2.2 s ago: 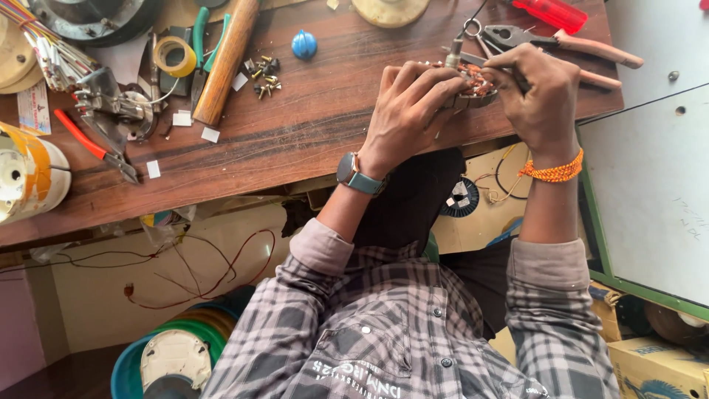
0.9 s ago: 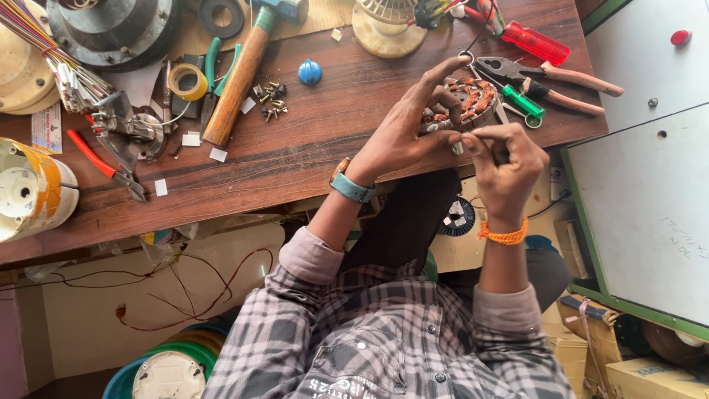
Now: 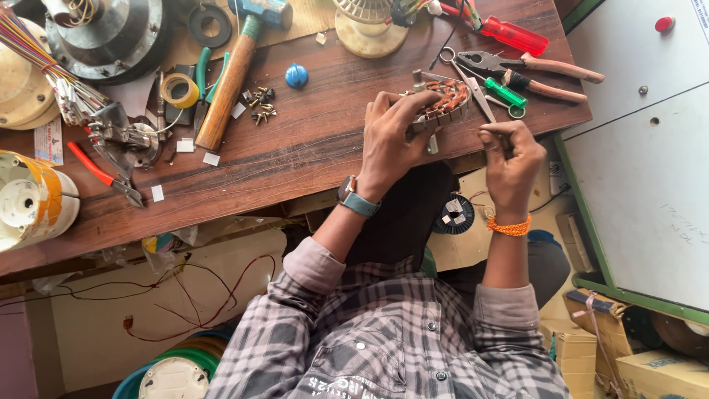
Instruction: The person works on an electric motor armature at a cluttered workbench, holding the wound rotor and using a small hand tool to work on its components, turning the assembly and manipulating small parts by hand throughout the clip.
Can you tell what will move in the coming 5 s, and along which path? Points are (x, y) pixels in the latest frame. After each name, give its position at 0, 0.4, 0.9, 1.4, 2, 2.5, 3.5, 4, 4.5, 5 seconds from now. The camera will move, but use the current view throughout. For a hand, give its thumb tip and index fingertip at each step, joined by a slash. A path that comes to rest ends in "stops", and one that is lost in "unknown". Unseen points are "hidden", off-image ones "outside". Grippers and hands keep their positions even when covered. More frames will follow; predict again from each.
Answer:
left hand: (435, 130)/(436, 96) (423, 130)/(428, 103) (429, 136)/(432, 101) (442, 110)/(433, 57) (428, 116)/(419, 88) (444, 124)/(446, 97) (433, 143)/(415, 99) (443, 109)/(432, 56) (446, 126)/(446, 66) (441, 143)/(453, 51)
right hand: (479, 128)/(485, 129) (460, 106)/(468, 106) (447, 67)/(454, 63) (450, 78)/(461, 79) (426, 138)/(438, 147) (461, 133)/(471, 137) (435, 91)/(447, 84) (428, 91)/(442, 89) (452, 76)/(461, 74) (461, 77)/(474, 75)

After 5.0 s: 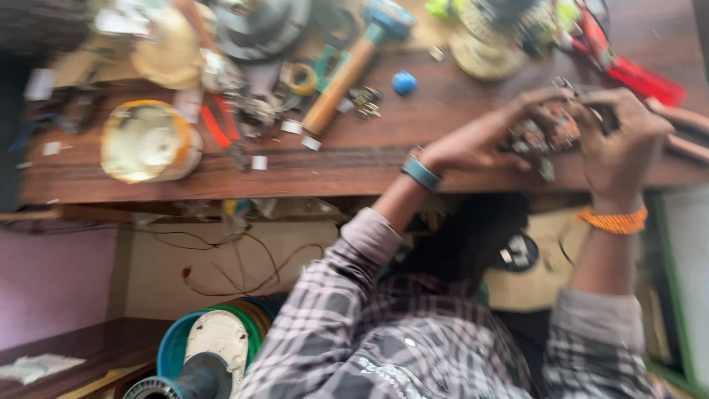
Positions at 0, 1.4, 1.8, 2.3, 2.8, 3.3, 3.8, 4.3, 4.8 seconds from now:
copper-wound motor armature with shaft: (543, 133) (553, 131) (550, 132) (553, 136) (521, 136) (520, 137) (529, 133) (531, 135) (535, 133)
left hand: (532, 173)/(573, 84) (535, 171)/(559, 93) (529, 172)/(560, 100) (553, 163)/(569, 126) (499, 158)/(522, 132) (507, 162)/(527, 134) (527, 165)/(525, 96) (538, 144)/(537, 90) (531, 153)/(537, 106)
right hand: (570, 112)/(585, 112) (564, 173)/(570, 181) (546, 180)/(551, 187) (527, 180)/(532, 180) (553, 161)/(564, 165) (552, 129)/(564, 133) (541, 117)/(554, 110) (538, 119)/(551, 112) (548, 115)/(562, 121)

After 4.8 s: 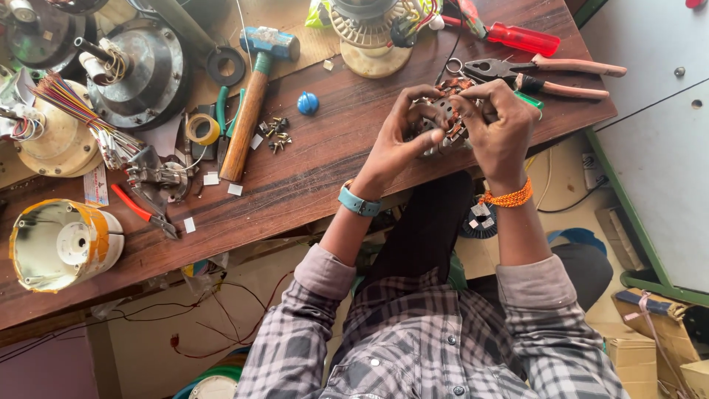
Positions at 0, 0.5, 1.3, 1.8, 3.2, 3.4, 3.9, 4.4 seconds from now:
left hand: (446, 136)/(440, 88) (453, 158)/(443, 90) (451, 148)/(461, 111) (453, 136)/(450, 101) (435, 125)/(420, 104) (448, 123)/(427, 95) (436, 129)/(417, 89) (455, 153)/(451, 120)
right hand: (451, 94)/(466, 96) (468, 108)/(481, 110) (465, 152)/(475, 156) (478, 151)/(489, 153) (447, 101)/(454, 97) (447, 99)/(464, 98) (449, 149)/(460, 155) (463, 152)/(473, 156)

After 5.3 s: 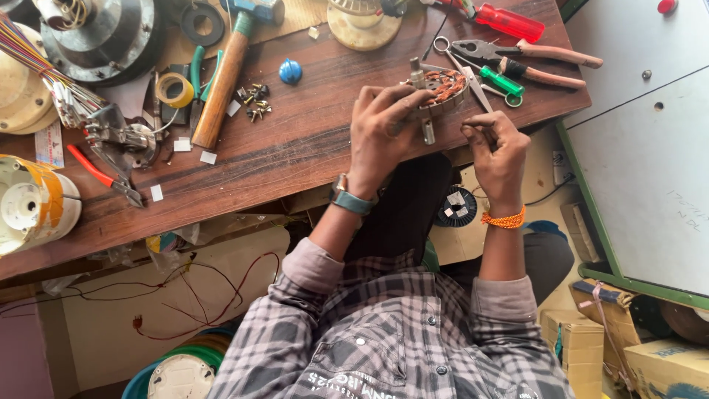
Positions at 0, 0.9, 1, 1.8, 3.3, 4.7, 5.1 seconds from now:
left hand: (421, 116)/(429, 90) (426, 131)/(425, 94) (433, 129)/(429, 90) (434, 138)/(429, 47) (447, 118)/(448, 83) (424, 133)/(437, 98) (443, 128)/(430, 55)
right hand: (464, 124)/(471, 122) (442, 70)/(448, 64) (441, 68)/(449, 61) (453, 89)/(469, 90) (448, 137)/(456, 140) (437, 83)/(446, 76) (440, 71)/(450, 65)

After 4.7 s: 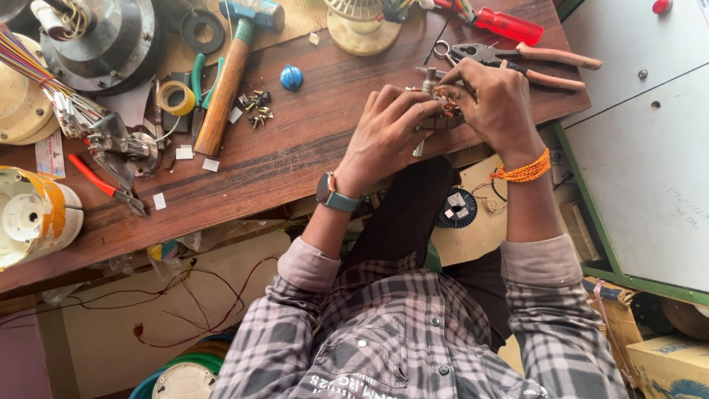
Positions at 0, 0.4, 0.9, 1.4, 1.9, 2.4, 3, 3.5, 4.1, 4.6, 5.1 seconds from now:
copper-wound motor armature with shaft: (430, 109) (432, 103) (435, 103) (433, 103) (440, 103) (442, 99) (408, 111) (411, 114) (419, 116) (420, 117) (424, 111)
left hand: (425, 136)/(438, 102) (445, 131)/(430, 59) (426, 117)/(418, 55) (419, 122)/(410, 80) (440, 143)/(443, 112) (446, 124)/(437, 86) (395, 136)/(399, 109) (412, 148)/(406, 112) (430, 143)/(431, 113) (427, 148)/(425, 113) (436, 137)/(413, 64)
right hand: (438, 86)/(446, 80) (441, 75)/(450, 68) (439, 127)/(450, 129) (428, 133)/(440, 135) (445, 135)/(455, 138) (444, 137)/(451, 139) (428, 147)/(433, 145) (427, 159)/(433, 157) (447, 124)/(455, 120) (428, 97)/(433, 89) (432, 87)/(445, 83)

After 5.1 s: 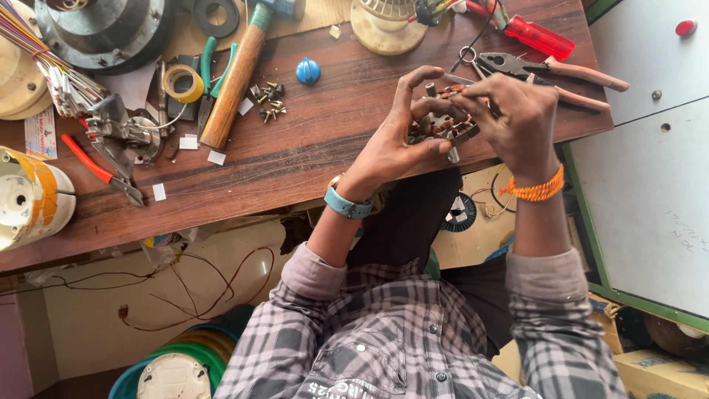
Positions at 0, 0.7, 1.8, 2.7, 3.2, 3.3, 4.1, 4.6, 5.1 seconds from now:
copper-wound motor armature with shaft: (443, 119) (457, 110) (439, 119) (439, 121) (448, 105) (448, 108) (441, 113) (440, 114) (438, 119)
left hand: (454, 147)/(437, 68) (454, 135)/(465, 82) (435, 146)/(437, 121) (447, 146)/(421, 109) (446, 125)/(433, 91) (445, 127)/(430, 93) (425, 136)/(420, 117) (458, 145)/(443, 116) (433, 140)/(445, 116)
right hand: (454, 95)/(468, 92) (472, 141)/(482, 146) (458, 126)/(474, 125) (445, 96)/(460, 90) (464, 117)/(476, 115) (462, 137)/(475, 136) (443, 150)/(450, 148) (457, 154)/(457, 151) (462, 136)/(470, 132)

